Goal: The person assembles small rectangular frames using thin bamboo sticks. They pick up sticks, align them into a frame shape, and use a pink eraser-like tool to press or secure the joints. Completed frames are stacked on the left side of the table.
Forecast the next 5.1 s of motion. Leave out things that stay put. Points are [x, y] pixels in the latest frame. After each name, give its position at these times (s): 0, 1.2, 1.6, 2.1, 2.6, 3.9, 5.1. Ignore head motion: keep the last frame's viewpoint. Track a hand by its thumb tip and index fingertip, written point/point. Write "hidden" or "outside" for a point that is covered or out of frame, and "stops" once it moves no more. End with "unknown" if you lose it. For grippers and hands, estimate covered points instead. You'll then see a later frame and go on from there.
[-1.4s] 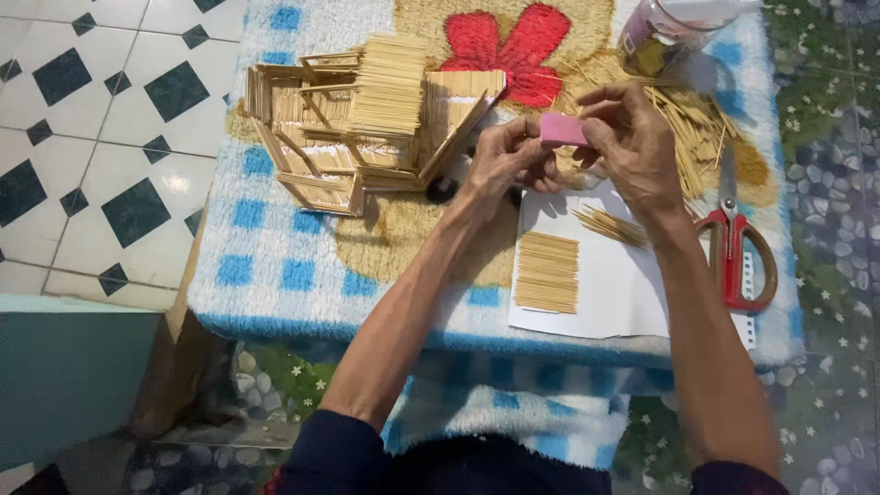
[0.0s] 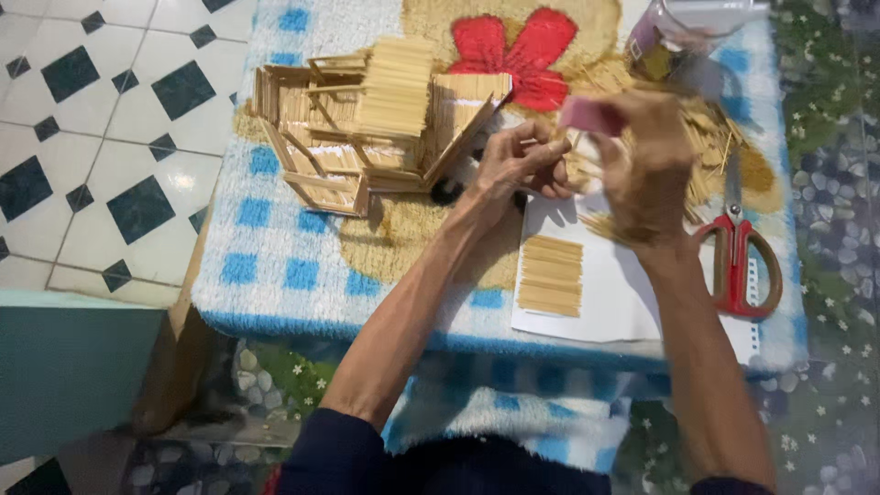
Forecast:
pink eraser-like block: [591, 117] hidden [597, 144] [597, 144] [592, 113] hidden [609, 133]
left hand: [567, 147]/[557, 150] [562, 165]/[567, 170] [562, 140]/[568, 139] [562, 140]/[560, 155] [563, 144]/[564, 145] [565, 157]/[569, 164] [560, 137]/[557, 141]
right hand: [591, 124]/[611, 96] [566, 143]/[556, 145] [555, 112]/[563, 125] [612, 108]/[611, 96] [600, 127]/[612, 95] [567, 126]/[571, 128] [555, 161]/[561, 169]

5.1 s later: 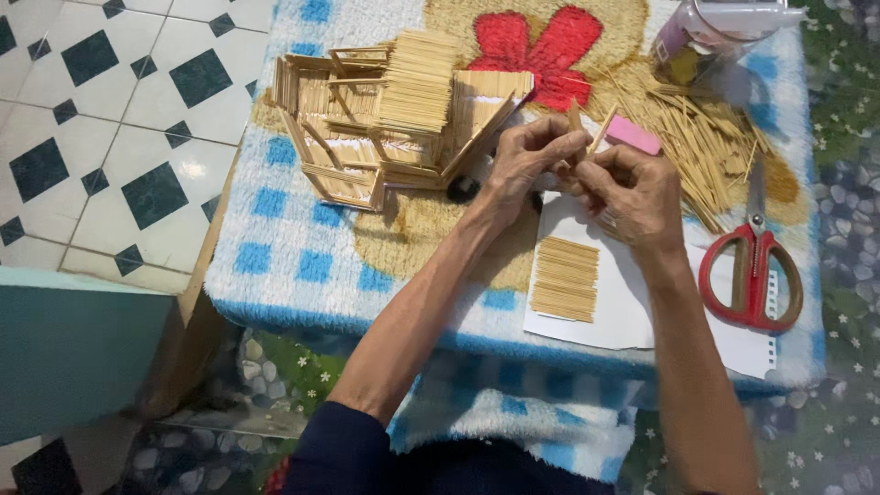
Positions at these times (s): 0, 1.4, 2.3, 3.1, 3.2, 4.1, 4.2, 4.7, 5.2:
pink eraser-like block: [634, 135] [629, 132] [647, 96] [647, 97] [593, 120] [637, 139] stops
left hand: [583, 138]/[579, 142] [589, 141]/[584, 148] [583, 137]/[576, 147] [586, 142]/[575, 151] [586, 142]/[579, 148] [585, 144]/[592, 147] [588, 142]/[594, 150] [581, 142]/[588, 150] [580, 138]/[587, 146]
right hand: [577, 161]/[582, 169] [631, 141]/[640, 128] [656, 113]/[664, 85] [662, 115]/[664, 89] [619, 123]/[610, 110] [653, 228]/[646, 213] [655, 230]/[653, 222] [628, 254]/[658, 218] [616, 271]/[636, 264]

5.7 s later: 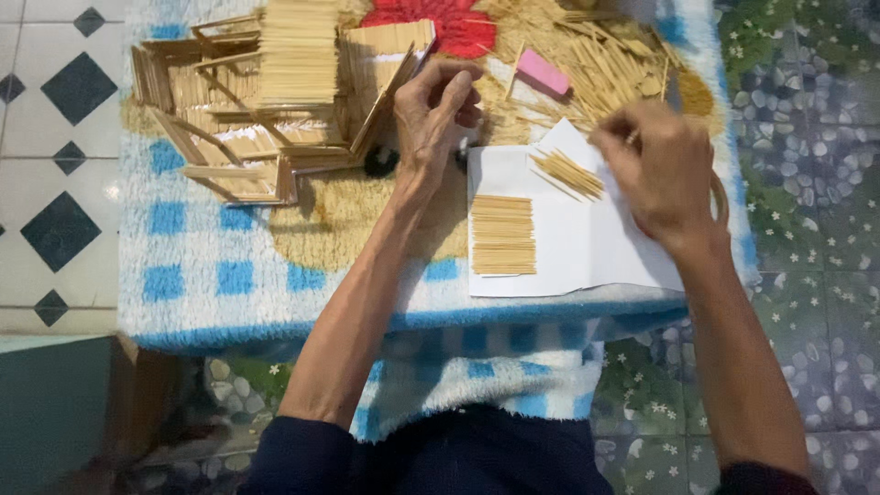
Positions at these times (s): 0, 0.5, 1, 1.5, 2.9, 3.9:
pink eraser-like block: [543, 73] [560, 60] [581, 38] [582, 35] [580, 29] hidden
right hand: [600, 137]/[603, 137] [542, 55]/[574, 66] [565, 76]/[567, 84] [558, 85]/[571, 87] [555, 69]/[571, 67] [565, 29]/[576, 25]

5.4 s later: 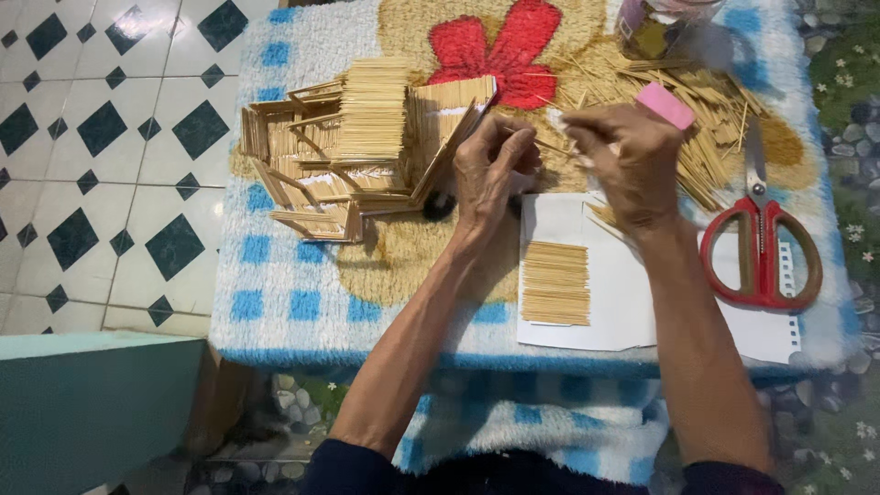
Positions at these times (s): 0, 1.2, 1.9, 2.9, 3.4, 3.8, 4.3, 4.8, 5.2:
thin bamboo stick: [553, 147] [548, 144] [546, 142] [543, 131] [547, 133] [551, 132] hidden hidden hidden
left hand: [533, 130]/[535, 133] [537, 133]/[537, 130] [535, 132]/[531, 137] [537, 134]/[533, 131] [544, 137]/[550, 136] [549, 138]/[555, 137] [539, 138]/[547, 145] [538, 141]/[542, 146] [535, 139]/[538, 138]
right hand: [564, 122]/[562, 115] [555, 146]/[559, 141] [555, 143]/[557, 140] [547, 132]/[555, 114] [552, 132]/[556, 123] [553, 129]/[557, 127] [559, 134]/[557, 129] [557, 140]/[553, 134] [552, 142]/[552, 135]

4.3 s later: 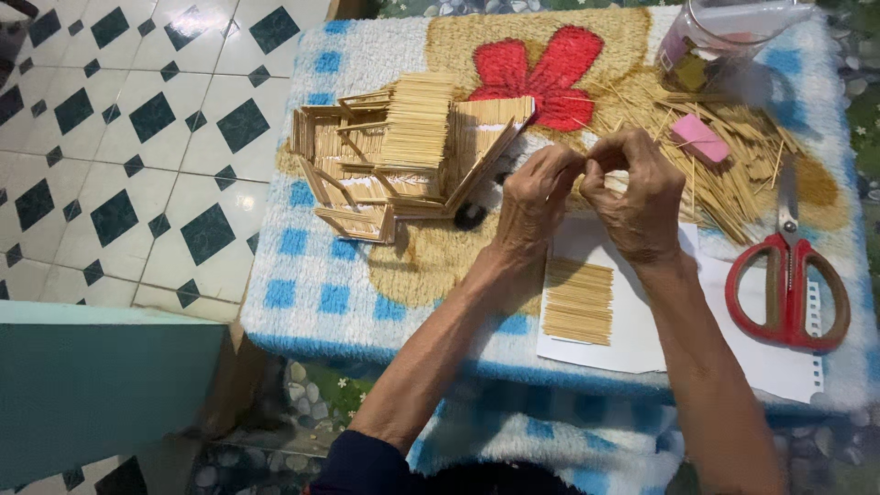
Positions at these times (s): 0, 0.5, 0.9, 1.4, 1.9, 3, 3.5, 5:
thin bamboo stick: hidden hidden hidden hidden [567, 178] hidden hidden [585, 169]
left hand: [577, 160]/[584, 167] [575, 163]/[578, 168] [573, 161]/[576, 160] [571, 159]/[568, 159] [562, 147]/[563, 148] [583, 155]/[575, 156] [584, 167]/[576, 166] [582, 160]/[579, 163]
right hand: [597, 157]/[595, 153] [593, 163]/[590, 157] [589, 165]/[589, 158] [587, 165]/[584, 163] [579, 159]/[583, 156] [585, 158]/[586, 157] [598, 178]/[601, 169] [580, 173]/[590, 167]

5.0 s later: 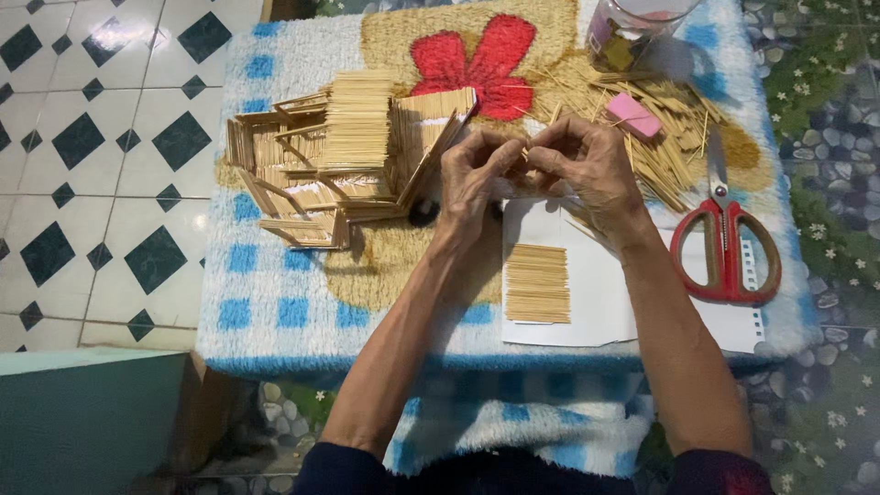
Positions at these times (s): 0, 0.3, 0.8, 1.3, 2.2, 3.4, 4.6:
thin bamboo stick: [525, 153] [523, 156] [518, 163] [506, 176] hidden [518, 177] hidden
left hand: [521, 144]/[520, 147] [527, 145]/[528, 142] [508, 138]/[509, 145] [506, 136]/[503, 143] [511, 143]/[514, 143] [513, 146]/[509, 152] [521, 146]/[520, 157]
right hand: [521, 157]/[531, 150] [523, 155]/[534, 154] [585, 112]/[586, 120] [609, 124]/[611, 130] [550, 126]/[549, 126] [577, 133]/[581, 107] [516, 140]/[521, 140]

